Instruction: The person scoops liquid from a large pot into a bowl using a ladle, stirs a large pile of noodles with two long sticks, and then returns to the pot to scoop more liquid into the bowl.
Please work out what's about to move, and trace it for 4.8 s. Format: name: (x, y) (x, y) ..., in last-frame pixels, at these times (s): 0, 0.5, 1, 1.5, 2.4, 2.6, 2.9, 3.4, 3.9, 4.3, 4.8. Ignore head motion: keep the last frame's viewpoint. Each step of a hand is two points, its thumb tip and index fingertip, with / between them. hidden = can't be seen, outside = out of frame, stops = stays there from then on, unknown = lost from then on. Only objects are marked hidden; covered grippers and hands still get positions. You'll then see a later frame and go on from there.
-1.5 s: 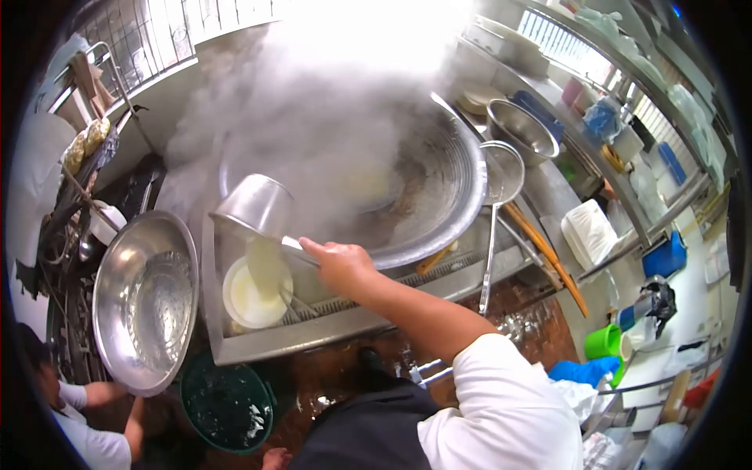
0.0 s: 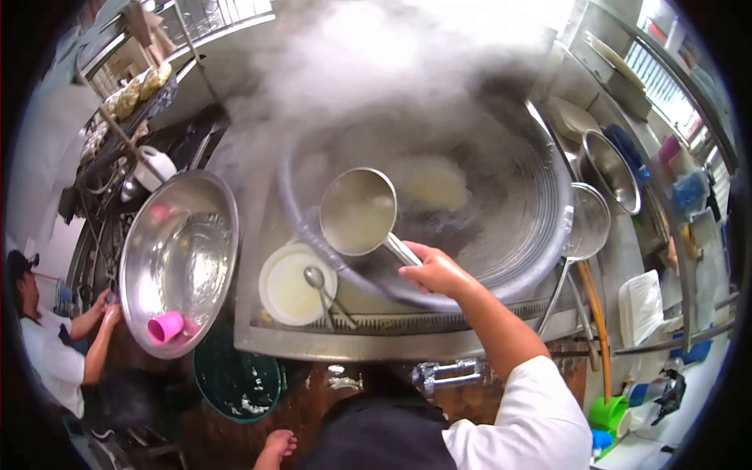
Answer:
metal ladle with deep cup: (360, 213) (336, 229) (317, 199) (497, 168) (316, 230) (309, 230) (330, 199) (490, 168) (369, 204) (312, 225) (392, 161)
left hand: (290, 431)/(293, 431) (283, 437)/(286, 437) (279, 442)/(281, 443) (291, 454)/(295, 453) (278, 443)/(281, 443) (275, 447)/(278, 447) (276, 458)/(277, 460) (298, 468)/(301, 469) (291, 441)/(294, 440) (277, 439)/(280, 440) (276, 457)/(280, 457)
right hand: (404, 271)/(399, 247) (391, 299)/(391, 260) (390, 278)/(383, 243) (495, 193)/(497, 195) (381, 296)/(377, 257) (380, 304)/(373, 264) (399, 264)/(394, 230) (484, 201)/(486, 200) (410, 249)/(406, 230) (387, 298)/(378, 259) (427, 225)/(431, 199)

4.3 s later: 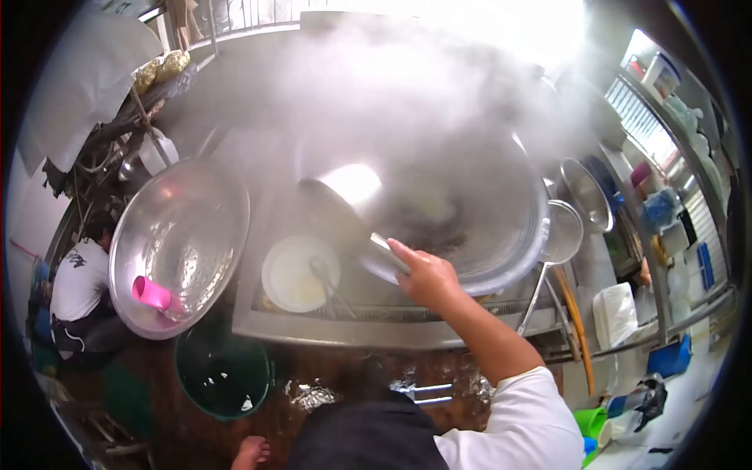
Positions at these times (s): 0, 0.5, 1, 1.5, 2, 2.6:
metal ladle with deep cup: (340, 204) (401, 166) (425, 198) (354, 207) (405, 169) (401, 205)
left hand: (264, 437)/(266, 439) (263, 455)/(266, 456) (279, 459)/(282, 461) (272, 444)/(274, 444) (265, 440)/(267, 443) (282, 436)/(287, 442)
right hand: (401, 272)/(394, 238) (428, 222)/(431, 201) (439, 227)/(440, 213) (403, 264)/(399, 236) (430, 222)/(431, 200) (429, 239)/(428, 220)

